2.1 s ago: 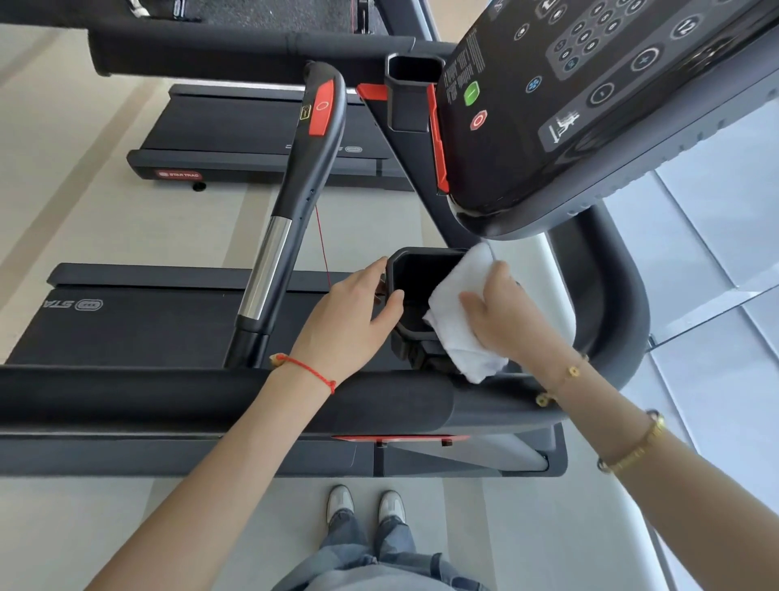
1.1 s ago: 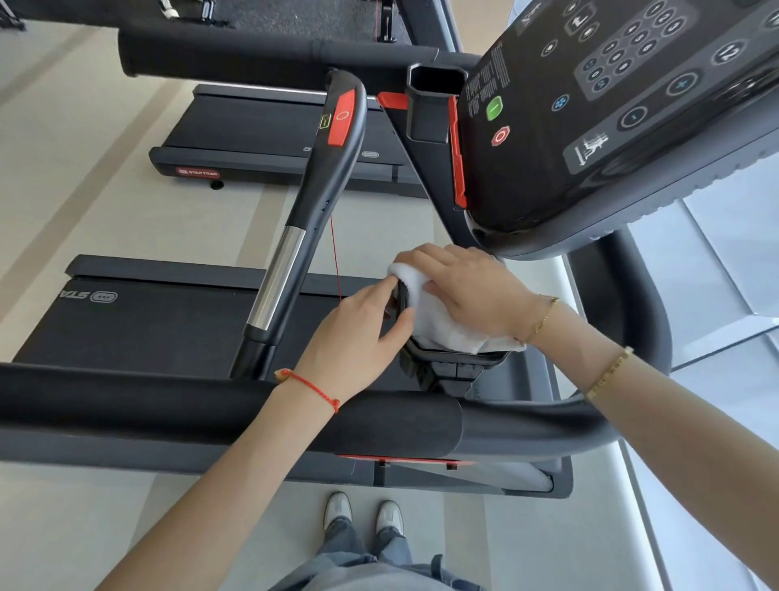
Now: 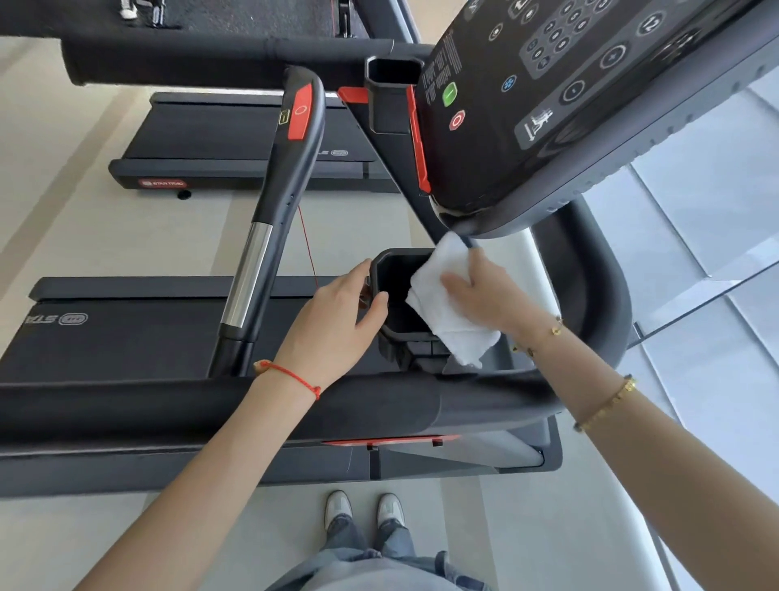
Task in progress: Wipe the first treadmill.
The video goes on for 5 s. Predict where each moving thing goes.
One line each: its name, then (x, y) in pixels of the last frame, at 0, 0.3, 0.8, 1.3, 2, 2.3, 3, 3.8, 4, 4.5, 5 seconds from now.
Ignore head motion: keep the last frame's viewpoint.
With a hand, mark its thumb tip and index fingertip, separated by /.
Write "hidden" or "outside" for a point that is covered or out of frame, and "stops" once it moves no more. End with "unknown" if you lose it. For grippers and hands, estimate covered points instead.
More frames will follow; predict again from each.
white cleaning cloth: (450, 300) (450, 311) (424, 295) (456, 314) (443, 356) (470, 357) (482, 331) (466, 293) (473, 303) (468, 303) (449, 359)
right hand: (448, 275)/(467, 268) (452, 289)/(465, 281) (410, 267)/(392, 240) (450, 293)/(465, 262) (402, 334)/(397, 301) (452, 352)/(432, 321) (485, 302)/(489, 276) (442, 271)/(460, 257) (452, 301)/(472, 297) (448, 291)/(469, 272) (430, 358)/(417, 319)

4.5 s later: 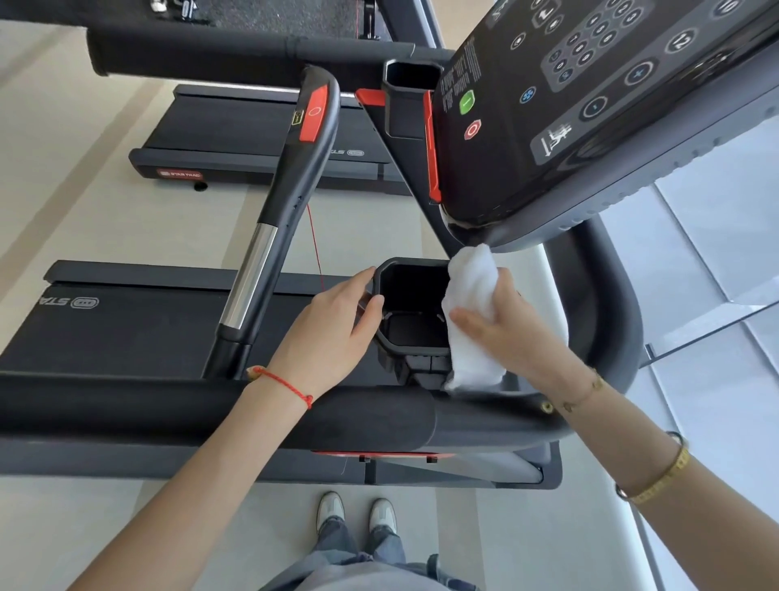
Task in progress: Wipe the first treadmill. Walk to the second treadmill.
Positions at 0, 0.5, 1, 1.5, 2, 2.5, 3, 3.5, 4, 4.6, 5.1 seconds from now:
white cleaning cloth: (472, 318) (449, 377) (440, 366) (432, 356) (433, 357) (482, 333) (462, 320) (428, 290) (442, 302) (475, 348) (401, 377)
left hand: (380, 293)/(377, 258) (378, 294)/(383, 261) (379, 295)/(382, 262) (380, 296)/(387, 264) (378, 297)/(381, 262) (379, 293)/(378, 257) (378, 293)/(377, 258) (378, 295)/(381, 263) (378, 294)/(381, 260) (370, 299)/(370, 266) (207, 417)/(203, 367)
right hand: (452, 305)/(476, 286) (428, 375)/(418, 333) (408, 363)/(428, 344) (385, 359)/(417, 348) (386, 363)/(415, 345) (473, 315)/(491, 314) (458, 319)/(458, 278) (409, 279)/(392, 246) (430, 287)/(420, 242) (467, 331)/(468, 287) (387, 368)/(372, 317)

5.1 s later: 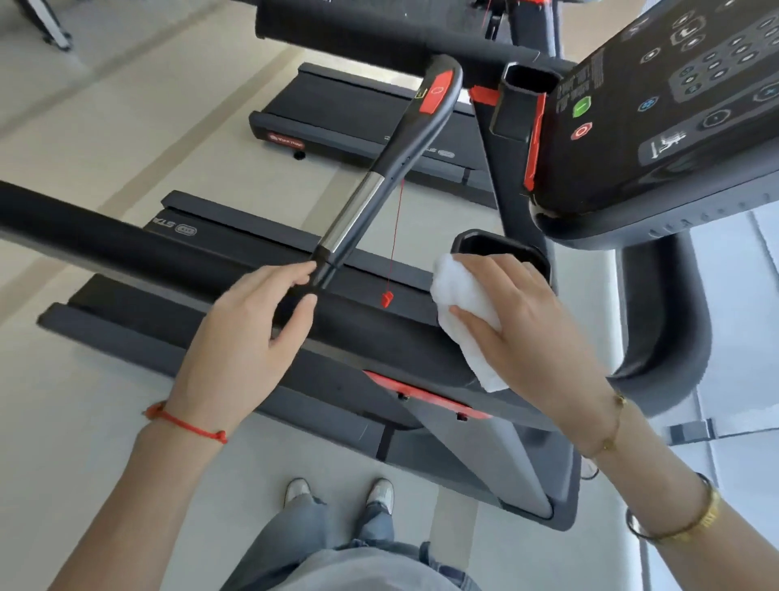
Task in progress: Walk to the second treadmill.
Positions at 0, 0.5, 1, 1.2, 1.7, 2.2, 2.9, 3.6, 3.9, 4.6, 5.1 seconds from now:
white cleaning cloth: (466, 319) (127, 411) outside outside outside outside outside outside outside outside outside
left hand: (310, 299)/(313, 264) outside outside outside outside outside outside outside outside outside outside
right hand: (457, 307)/(456, 263) (95, 395)/(82, 347) outside outside outside outside outside outside outside outside outside

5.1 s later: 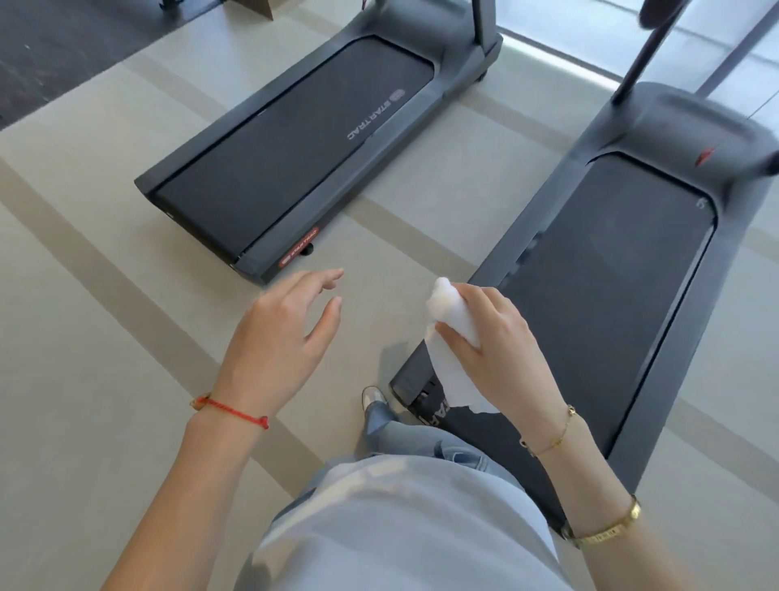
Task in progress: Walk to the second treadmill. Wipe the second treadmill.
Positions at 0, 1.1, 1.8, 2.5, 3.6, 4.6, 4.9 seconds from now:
white cleaning cloth: (456, 346) (407, 51) outside outside outside outside outside
left hand: (333, 301)/(339, 276) outside outside outside outside outside outside
right hand: (443, 324)/(450, 291) (407, 34)/(425, 25) outside outside outside outside outside

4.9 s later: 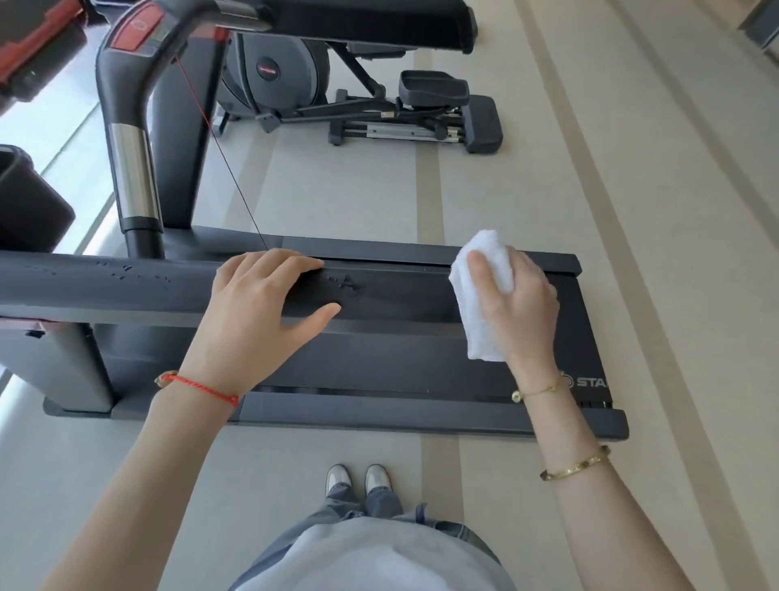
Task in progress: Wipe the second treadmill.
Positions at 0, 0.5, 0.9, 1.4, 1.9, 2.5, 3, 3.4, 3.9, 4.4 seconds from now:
white cleaning cloth: (483, 295) (470, 301) (370, 284) (233, 278) (102, 272) (44, 270) (49, 272) (59, 272) (101, 274) (109, 276)
left hand: (334, 306)/(316, 271) (332, 304)/(316, 271) (238, 276)/(240, 247) (42, 259)/(59, 237) outside outside outside outside outside outside
right hand: (480, 254)/(485, 281) (450, 269)/(459, 284) (297, 272)/(335, 261) (158, 251)/(213, 258) (14, 240)/(87, 243) outside/(30, 249) outside/(36, 248) outside/(50, 247) (39, 240)/(96, 254) (53, 243)/(103, 260)

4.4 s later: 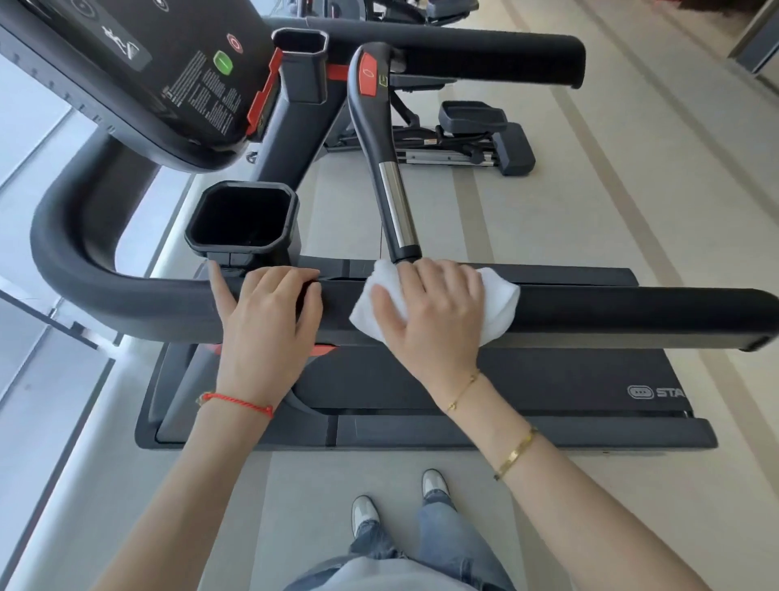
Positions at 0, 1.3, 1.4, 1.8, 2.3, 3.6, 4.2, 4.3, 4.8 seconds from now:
white cleaning cloth: (433, 303) (702, 310) (739, 311) (776, 328) (768, 322) (724, 307) (559, 302) (523, 301) (342, 297)
left hand: (308, 286)/(312, 283) (593, 287)/(587, 292) (607, 288)/(602, 294) (675, 293)/(648, 295) (677, 292)/(649, 296) (658, 293)/(636, 289) (461, 290)/(463, 283) (420, 289)/(422, 283) (222, 282)/(235, 274)
right hand: (392, 274)/(413, 289) (664, 295)/(663, 292) (709, 288)/(710, 299) outside/(768, 298) (765, 296)/(745, 297) (694, 294)/(675, 284) (508, 292)/(510, 278) (468, 291)/(475, 275) (269, 285)/(303, 273)

